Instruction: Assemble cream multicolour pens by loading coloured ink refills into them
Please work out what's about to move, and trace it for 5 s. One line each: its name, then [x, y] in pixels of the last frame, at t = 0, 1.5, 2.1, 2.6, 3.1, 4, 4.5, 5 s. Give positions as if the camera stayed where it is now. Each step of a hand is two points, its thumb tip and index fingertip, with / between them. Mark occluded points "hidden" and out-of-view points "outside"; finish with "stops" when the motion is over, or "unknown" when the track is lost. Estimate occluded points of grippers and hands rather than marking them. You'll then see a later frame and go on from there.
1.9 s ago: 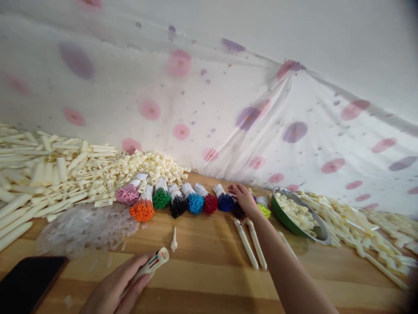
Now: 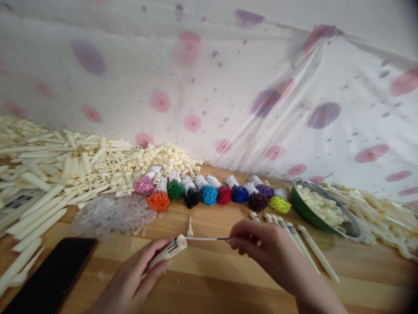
cream multicolour pen barrel: [167, 254] [175, 266] [172, 263] [172, 265] [171, 264] [170, 280] [172, 272] [172, 265]
blue-tipped ink refill: [209, 239] [198, 260] [194, 254] hidden hidden hidden hidden hidden
left hand: [162, 262]/[171, 241] [172, 275]/[184, 256] [169, 269]/[182, 252] [171, 271]/[182, 253] [170, 268]/[181, 249] [179, 269]/[190, 264] [179, 266]/[187, 259] [176, 263]/[184, 252]
right hand: [234, 238]/[234, 246] [198, 257]/[203, 265] [197, 245]/[195, 260] [193, 257]/[185, 259] [201, 272]/[186, 254] [194, 272]/[186, 263] [202, 256]/[192, 259] [191, 265]/[186, 257]

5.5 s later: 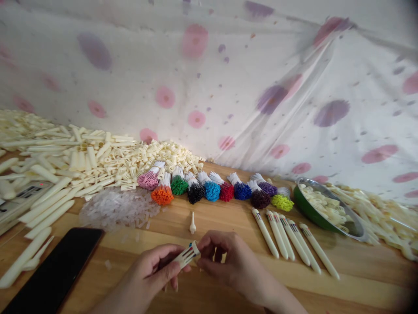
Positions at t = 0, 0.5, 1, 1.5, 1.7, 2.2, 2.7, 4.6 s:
cream multicolour pen barrel: [179, 262] [179, 259] [176, 254] [24, 246] outside outside outside [164, 257]
left hand: [185, 258]/[193, 253] [185, 255]/[192, 252] [179, 249]/[187, 246] [34, 222]/[55, 211] outside/[18, 227] outside/[19, 224] outside/[30, 221] [173, 247]/[172, 238]
right hand: [198, 262]/[196, 260] [196, 254]/[197, 251] [206, 230]/[204, 226] outside/[32, 307] outside/[34, 299] outside/[61, 277] outside/[64, 279] [267, 190]/[269, 191]

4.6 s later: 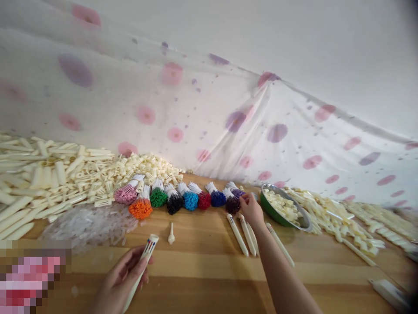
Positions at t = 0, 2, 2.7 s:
cream multicolour pen barrel: [140, 270] [145, 269] [150, 265]

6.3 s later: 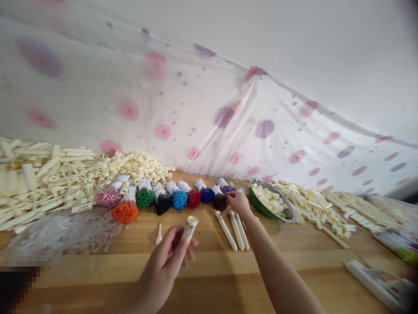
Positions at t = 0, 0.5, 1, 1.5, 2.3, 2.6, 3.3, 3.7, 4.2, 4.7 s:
cream multicolour pen barrel: [184, 243] [178, 240] [173, 237] [145, 268] [145, 268] [146, 269] [147, 271] [149, 273] [154, 270] [154, 274]
dark brown-tipped ink refill: hidden hidden [206, 203] [186, 252] [164, 271] [167, 272] [163, 276] [160, 277] hidden hidden
right hand: [223, 193]/[224, 192] [228, 199]/[227, 199] [229, 204]/[225, 203] [210, 249]/[203, 253] [187, 278]/[169, 286] [190, 279]/[172, 287] [183, 285]/[165, 299] [178, 291]/[161, 299] [171, 259]/[166, 264] [169, 256]/[162, 264]

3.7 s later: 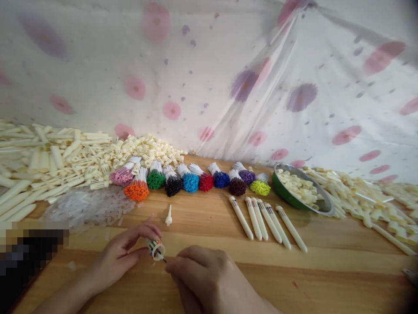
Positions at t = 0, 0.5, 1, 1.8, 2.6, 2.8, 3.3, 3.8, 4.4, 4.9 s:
cream multicolour pen barrel: [155, 249] [160, 248] [159, 252] [160, 255] [154, 268] [151, 271] [152, 273] [152, 274] [164, 263] [161, 254]
left hand: [150, 247]/[156, 246] [161, 253]/[167, 243] [163, 255]/[170, 244] [164, 259]/[170, 254] [167, 261]/[171, 255] [167, 264]/[170, 257] [167, 263]/[171, 256] [169, 266]/[168, 259] [173, 262]/[177, 252] [168, 254]/[174, 236]
right hand: [179, 275]/[161, 279] [176, 241]/[170, 244] [172, 237]/[167, 244] [179, 245]/[170, 251] [176, 249]/[171, 250] [176, 251]/[170, 252] [179, 256]/[170, 251] [178, 262]/[173, 256] [186, 261]/[185, 253] [191, 256]/[179, 248]

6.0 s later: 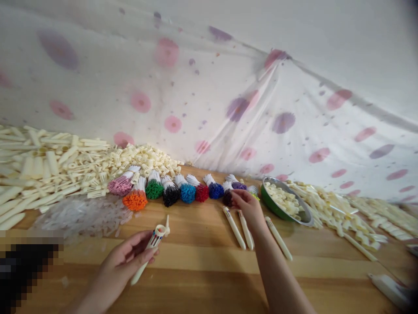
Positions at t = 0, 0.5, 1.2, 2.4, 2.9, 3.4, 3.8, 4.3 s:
cream multicolour pen barrel: [148, 255] [149, 257] [148, 261] [147, 262] [146, 263] [149, 259] stops
right hand: [230, 192]/[229, 193] [228, 194]/[230, 189] [225, 194]/[226, 190] [235, 183]/[236, 182] [233, 183]/[233, 182] [233, 187]/[234, 186] [234, 186]/[236, 185] [235, 190]/[236, 189]

